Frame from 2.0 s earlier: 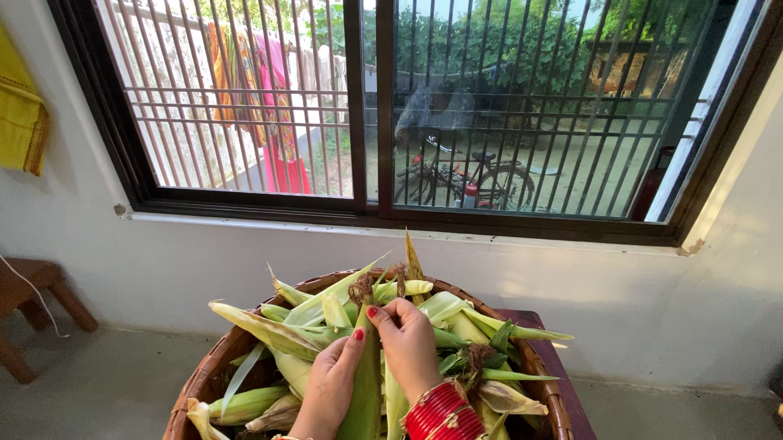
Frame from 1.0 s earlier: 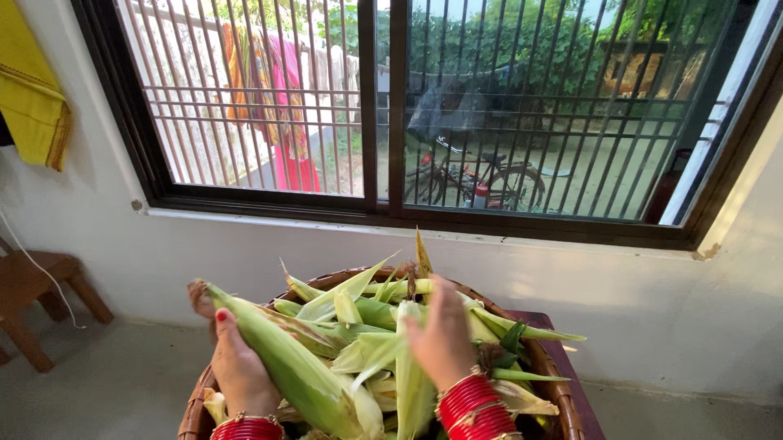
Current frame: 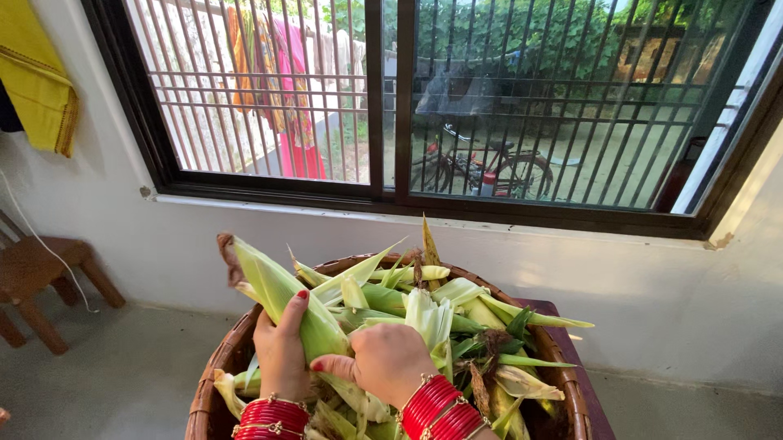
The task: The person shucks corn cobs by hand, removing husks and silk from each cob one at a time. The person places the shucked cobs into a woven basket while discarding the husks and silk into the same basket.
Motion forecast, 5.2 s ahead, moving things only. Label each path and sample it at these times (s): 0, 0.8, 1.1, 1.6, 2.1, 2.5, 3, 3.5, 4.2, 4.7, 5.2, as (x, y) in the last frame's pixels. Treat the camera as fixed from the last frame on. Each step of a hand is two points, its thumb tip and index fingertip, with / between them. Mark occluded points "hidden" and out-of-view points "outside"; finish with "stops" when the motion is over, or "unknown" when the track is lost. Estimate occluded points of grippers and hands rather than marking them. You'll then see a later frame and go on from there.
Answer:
corn cob with green husk and brown silk: (297, 313) (324, 330) (325, 325) (337, 314) (313, 303) (322, 305) (324, 320) (316, 320) (371, 323) (376, 319) (365, 315)
left hand: (300, 294)/(297, 290) (284, 306)/(321, 299) (310, 301)/(329, 298) (326, 303)/(338, 294) (334, 315)/(334, 286) (350, 306)/(338, 295) (328, 299)/(325, 301) (328, 309)/(329, 304) (371, 312)/(366, 292) (373, 307)/(372, 287) (361, 303)/(362, 286)
right hand: (316, 370)/(371, 366) (324, 352)/(360, 333) (337, 339)/(364, 341) (382, 313)/(381, 294) (405, 311)/(412, 303) (402, 323)/(422, 302) (394, 323)/(405, 310) (390, 341)/(407, 333) (440, 291)/(431, 297) (400, 302)/(401, 312) (423, 295)/(411, 303)

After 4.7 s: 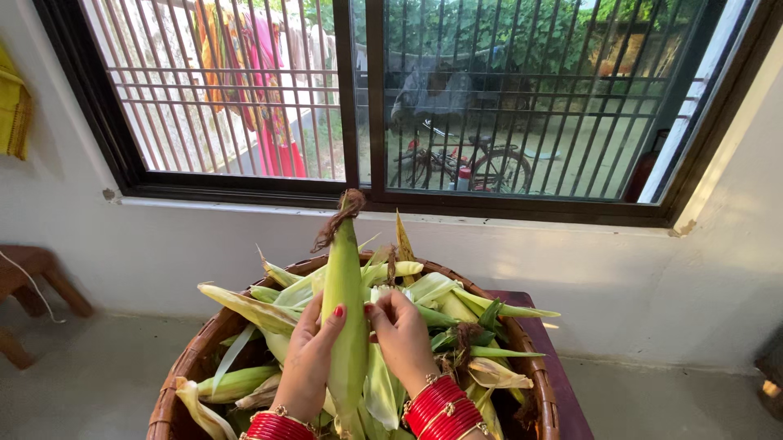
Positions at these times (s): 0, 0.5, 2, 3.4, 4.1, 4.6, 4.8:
corn cob with green husk and brown silk: (345, 320) (333, 316) (374, 360) (352, 384) (335, 383) (298, 375) (292, 382)
left hand: (340, 309)/(341, 287) (328, 305)/(331, 287) (394, 357)/(380, 321) (354, 317)/(375, 323) (331, 311)/(349, 310) (254, 291)/(282, 293) (227, 295)/(255, 298)
right hand: (369, 302)/(371, 312) (393, 293)/(381, 302) (411, 288)/(403, 292) (365, 315)/(379, 309) (332, 352)/(345, 354) (352, 339)/(367, 347) (367, 323)/(375, 339)

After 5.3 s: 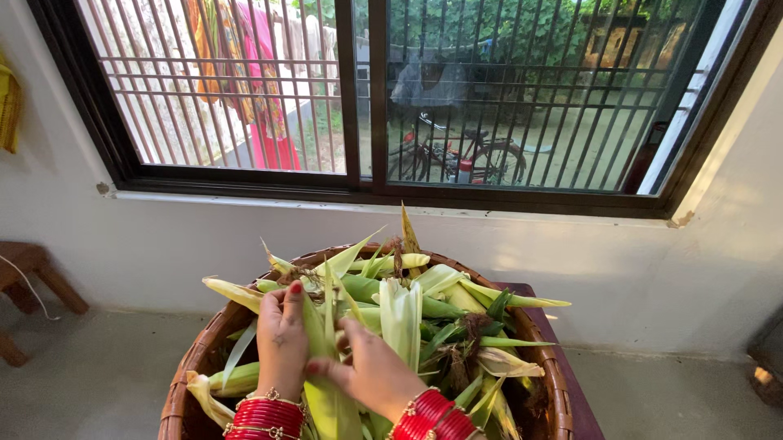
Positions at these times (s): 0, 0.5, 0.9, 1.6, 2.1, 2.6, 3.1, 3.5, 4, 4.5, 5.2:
corn cob with green husk and brown silk: (323, 373) (330, 371) (335, 368) (330, 350) (298, 326) (308, 363) (359, 365) (358, 370) (276, 343) (274, 355) (310, 294)
left hand: (294, 286)/(300, 297) (312, 285)/(320, 304) (317, 285)/(327, 304) (293, 277)/(295, 298) (221, 285)/(229, 291) (268, 287)/(290, 298) (349, 299)/(360, 314) (374, 306)/(370, 314) (201, 281)/(225, 294) (232, 277)/(243, 293) (330, 299)/(321, 293)
right hand: (311, 362)/(335, 328) (348, 324)/(338, 327) (342, 326)/(349, 339) (388, 301)/(379, 318) (466, 296)/(456, 302) (349, 320)/(375, 292) (372, 295)/(373, 311) (378, 302)/(367, 315) (446, 295)/(444, 316) (309, 413)/(314, 341) (300, 367)/(352, 351)

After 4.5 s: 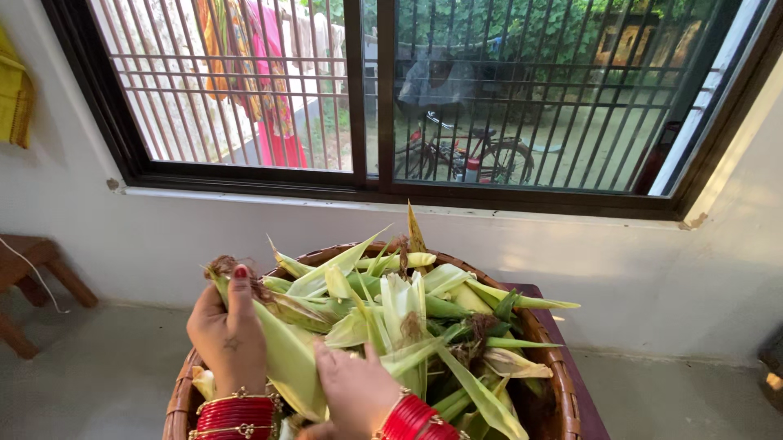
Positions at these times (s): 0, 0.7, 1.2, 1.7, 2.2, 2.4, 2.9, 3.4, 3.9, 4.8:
corn cob with green husk and brown silk: (279, 352) (316, 291) (279, 297) (272, 282) (299, 285) (305, 298) (301, 305) (391, 342) (387, 342) (280, 311)
left hand: (238, 272)/(249, 288) (336, 296)/(327, 290) (274, 276)/(280, 273) (307, 283)/(276, 280) (308, 283)/(307, 279) (293, 276)/(322, 282) (282, 294)/(310, 282) (402, 341)/(395, 322) (386, 321)/(396, 320) (251, 277)/(271, 285)
right hand: (314, 411)/(320, 339) (305, 365)/(358, 349) (321, 376)/(349, 381) (336, 353)/(348, 335) (313, 372)/(355, 379) (330, 361)/(372, 379) (363, 326)/(372, 347) (401, 272)/(400, 278) (419, 269)/(404, 275) (293, 402)/(326, 313)

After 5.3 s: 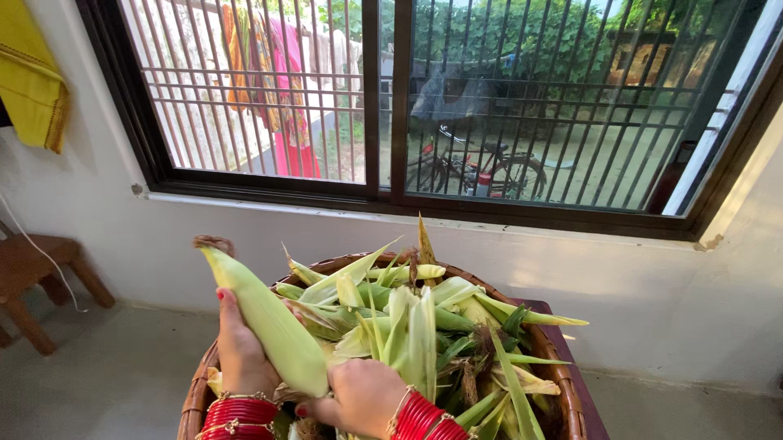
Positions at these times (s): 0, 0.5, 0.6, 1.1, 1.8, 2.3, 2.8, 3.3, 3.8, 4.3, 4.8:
corn cob with green husk and brown silk: (272, 328) (287, 337) (300, 337) (365, 368) (372, 363) (355, 374) (358, 382) (352, 389) (317, 391) (333, 388) (354, 390)
left hand: (217, 288)/(271, 291) (248, 285)/(295, 300) (275, 287)/(304, 307) (384, 352)/(380, 333) (400, 351)/(388, 323) (374, 327)/(377, 351) (375, 326)/(379, 317) (367, 320)/(372, 320) (303, 302)/(313, 305) (317, 303)/(332, 307) (351, 314)/(361, 324)
right hand: (304, 407)/(332, 391) (319, 429)/(349, 424) (328, 408)/(356, 405) (407, 300)/(404, 298) (435, 302)/(430, 280) (402, 311)/(403, 302) (388, 308)/(397, 312) (379, 326)/(386, 329) (349, 365)/(363, 363) (372, 328)/(370, 317) (362, 331)/(368, 322)

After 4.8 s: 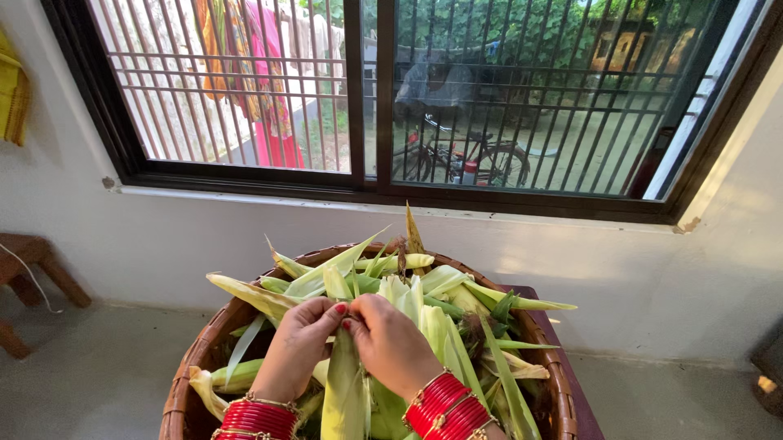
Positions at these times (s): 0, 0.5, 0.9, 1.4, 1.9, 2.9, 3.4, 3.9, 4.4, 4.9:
corn cob with green husk and brown silk: (344, 381) (309, 388) (329, 371) (334, 377) (300, 380) (308, 370) (346, 304) (247, 288) (291, 261) (345, 241)
left hand: (338, 305)/(349, 316) (259, 289)/(275, 299) (333, 298)/(334, 276) (348, 300)/(361, 304) (233, 281)/(255, 289) (281, 275)/(291, 276) (365, 269)/(360, 283) (206, 251)/(232, 277) (309, 243)/(281, 255) (370, 259)/(328, 228)
right hand: (351, 322)/(356, 313) (341, 347)/(358, 356) (366, 312)/(367, 320) (356, 321)/(369, 318) (316, 386)/(334, 384) (314, 386)/(334, 370) (370, 322)/(376, 323) (337, 385)/(358, 384) (339, 380)/(361, 304) (353, 321)/(355, 306)

